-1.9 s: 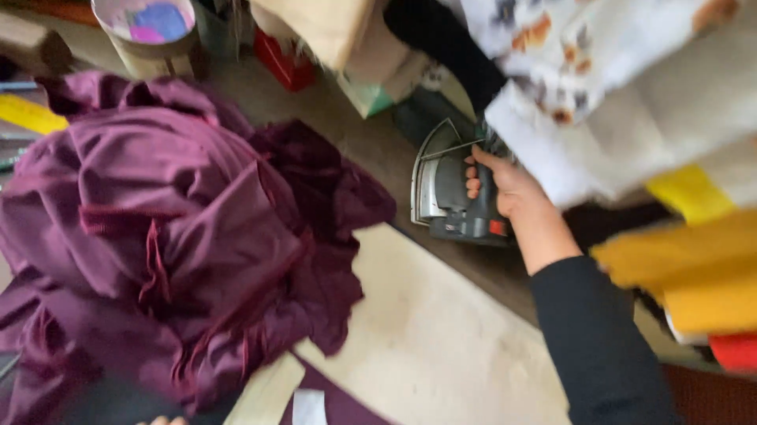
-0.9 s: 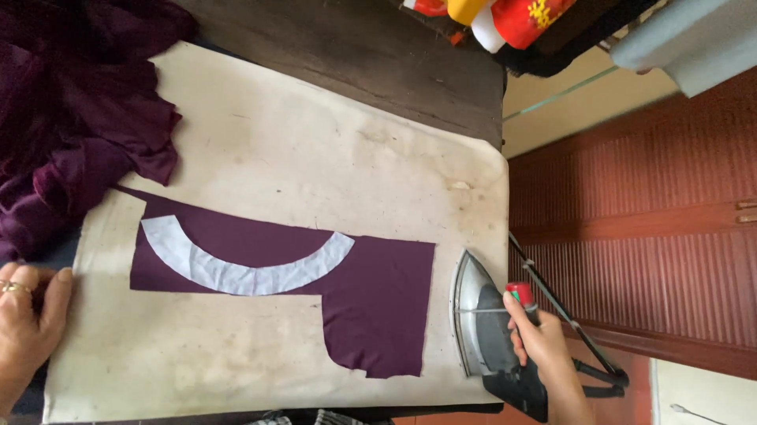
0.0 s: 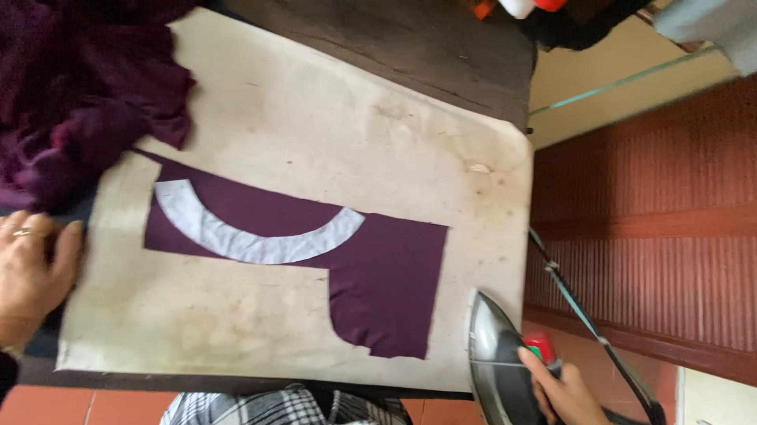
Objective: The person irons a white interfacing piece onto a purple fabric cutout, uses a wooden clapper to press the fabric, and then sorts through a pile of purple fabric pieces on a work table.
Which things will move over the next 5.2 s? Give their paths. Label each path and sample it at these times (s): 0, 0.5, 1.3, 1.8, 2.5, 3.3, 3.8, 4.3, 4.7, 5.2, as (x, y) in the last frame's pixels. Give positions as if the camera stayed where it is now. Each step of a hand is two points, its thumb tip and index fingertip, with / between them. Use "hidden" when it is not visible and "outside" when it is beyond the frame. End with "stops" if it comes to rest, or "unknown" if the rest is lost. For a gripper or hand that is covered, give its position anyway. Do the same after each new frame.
steam iron with red knob: (511, 372) (415, 352) (236, 288) (236, 279) (235, 278) (290, 323) (235, 284) (177, 236) (164, 219) (157, 218)
left hand: (76, 226)/(61, 245) (91, 236)/(83, 233) (162, 250)/(177, 219) (162, 245)/(175, 217) (163, 244)/(175, 217) (162, 246)/(174, 218) (90, 239)/(91, 225) (50, 223)/(26, 237) (57, 222)/(29, 238) (58, 223)/(28, 238)
right hand: (520, 350)/(546, 398) (445, 334)/(450, 386) (240, 277)/(256, 305) (236, 273)/(258, 297) (233, 272)/(257, 293) (298, 321)/(311, 345) (237, 286)/(261, 301) (168, 237)/(215, 253) (151, 216)/(192, 234) (141, 210)/(183, 231)

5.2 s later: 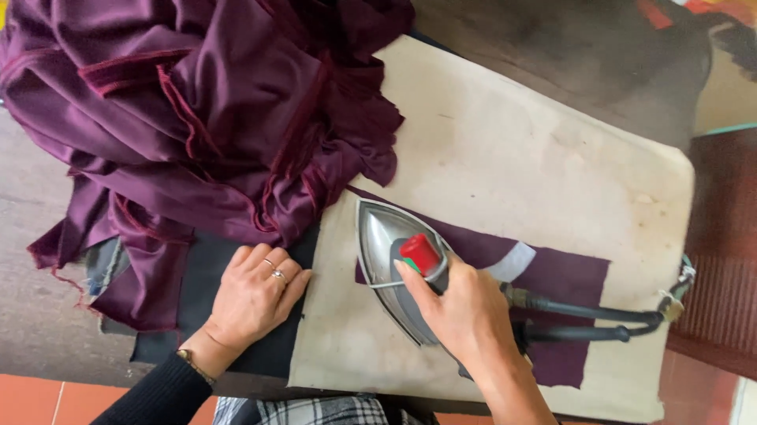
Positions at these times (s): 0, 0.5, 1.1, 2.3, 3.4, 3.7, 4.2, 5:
steam iron with red knob: (410, 274) (455, 349) (522, 319) (544, 286) (644, 257) (593, 254) (520, 281) (521, 271)
left hand: (312, 269)/(289, 282) (309, 266)/(287, 283) (302, 277)/(291, 301) (306, 275)/(293, 298) (308, 276)/(293, 302) stops
right hand: (404, 269)/(429, 285) (450, 369)/(477, 364) (508, 347)/(552, 327) (540, 312)/(564, 295) (655, 225)/(674, 260) (618, 263)/(611, 244) (539, 297)/(552, 285) (543, 286)/(552, 273)

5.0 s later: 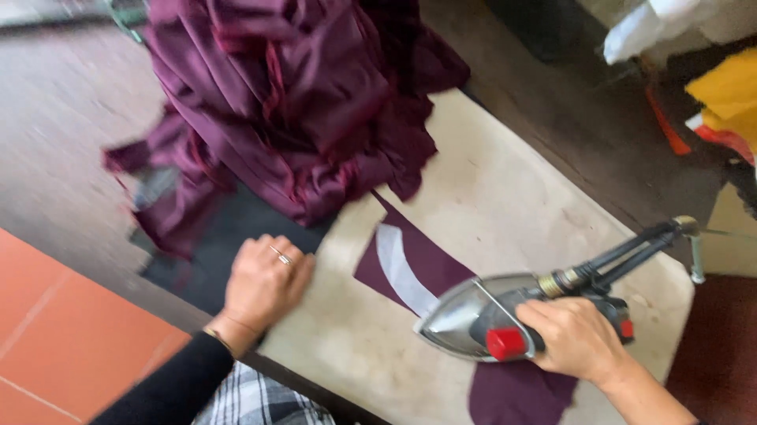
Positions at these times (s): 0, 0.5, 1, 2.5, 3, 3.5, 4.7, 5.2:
steam iron with red knob: (503, 319) (505, 314) (504, 319) hidden hidden (519, 297) (508, 325) (522, 421)
wooden clapper block: hidden outside outside outside outside outside (235, 215) (235, 215)
left hand: (313, 256)/(290, 272) (308, 261)/(287, 274) (313, 263)/(289, 277) outside outside outside (352, 253)/(360, 258) (371, 328)/(362, 361)

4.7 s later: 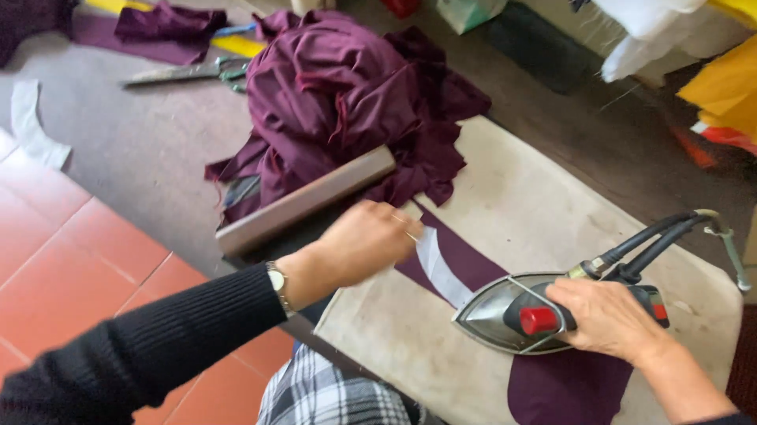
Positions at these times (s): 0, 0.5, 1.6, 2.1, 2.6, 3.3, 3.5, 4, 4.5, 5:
steam iron with red knob: (544, 313) (550, 336) (550, 336) (545, 321) (541, 317) (542, 316) (542, 318) (600, 290) (467, 273) (454, 267)
left hand: (400, 237)/(407, 241) (416, 312)/(409, 340) (391, 285)/(419, 305) (381, 279)/(409, 299) (381, 223)/(381, 234) (328, 222)/(310, 183) (327, 220)/(310, 183) (327, 219)/(307, 186) (327, 219)/(305, 188) (320, 220)/(300, 191)
right hand: (545, 328)/(563, 312) (383, 411)/(382, 360) (427, 406)/(407, 381) (556, 359)/(549, 308) (547, 354)/(564, 329) (567, 337)/(577, 331) (576, 340)/(580, 333) (616, 292)/(618, 278) (475, 274)/(487, 269) (455, 263)/(481, 253)

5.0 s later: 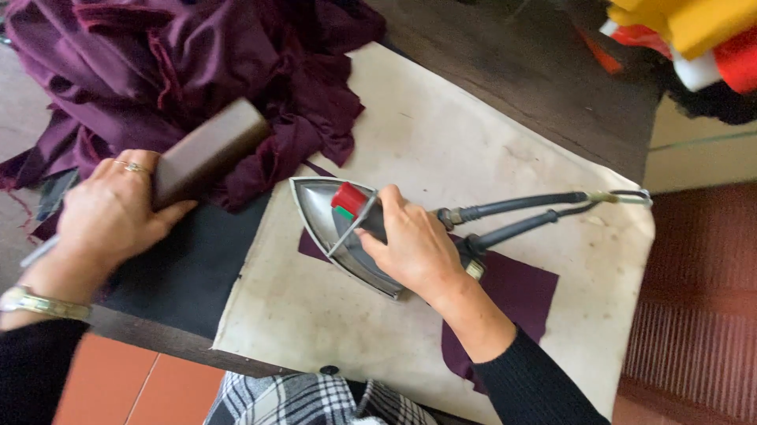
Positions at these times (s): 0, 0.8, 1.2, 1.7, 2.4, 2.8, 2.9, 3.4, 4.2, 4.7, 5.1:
steam iron with red knob: (361, 236) (408, 256) (394, 249) (384, 238) stops
wooden clapper block: (151, 187) (633, 312) (552, 313) (530, 284) (546, 276) (550, 262) (551, 263) (558, 245) (545, 266) (536, 264) (545, 247)
left hand: (190, 207)/(151, 174) (498, 265)/(487, 263) (471, 196)/(448, 195) (455, 192)/(431, 190) (445, 187)/(426, 186) (448, 191)/(426, 193) (447, 193)/(427, 195) (451, 195)/(430, 196) (451, 200)/(429, 202) stops
right hand: (361, 232)/(388, 214) (629, 384)/(681, 345) (560, 349)/(582, 325) (524, 303)/(533, 274) (520, 287)/(522, 254) (527, 277)/(530, 243) (530, 275)/(532, 240) (535, 259)/(543, 222) (526, 282)/(522, 247) (521, 282)/(515, 249) (535, 265)/(533, 229)

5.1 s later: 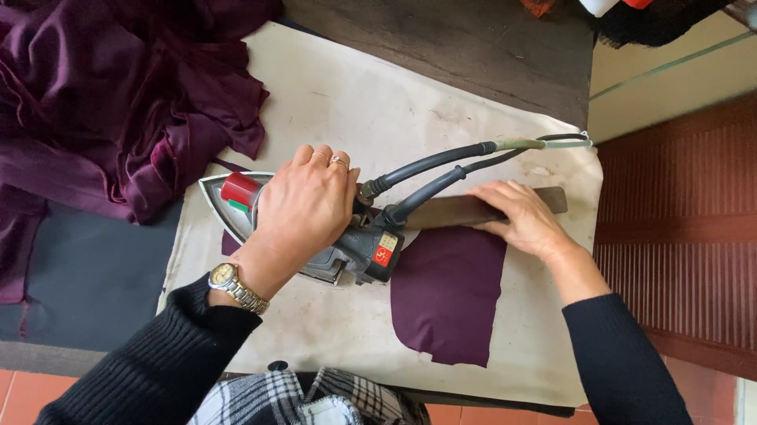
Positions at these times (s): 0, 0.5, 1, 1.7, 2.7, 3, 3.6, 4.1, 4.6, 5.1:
steam iron with red knob: (296, 228) (296, 229) (296, 230) (295, 230) (294, 231) (278, 242) stops
wooden clapper block: (477, 209) (484, 179) (475, 207) (462, 227) (447, 294) (346, 353) (336, 349) stops
left hand: (355, 178)/(338, 184) (354, 179)/(339, 186) (354, 179)/(339, 185) (356, 179)/(339, 186) (355, 179)/(338, 183) (368, 215)/(347, 218) (315, 379)/(301, 330) (312, 377)/(302, 327) stops
right hand: (477, 229)/(469, 193) (474, 205)/(480, 160) (476, 225)/(463, 195) (467, 243)/(449, 215) (449, 305)/(435, 280) (328, 375)/(343, 336) (260, 229)/(294, 216) (279, 231)/(288, 222) (286, 231)/(290, 220) (287, 232)/(293, 221)

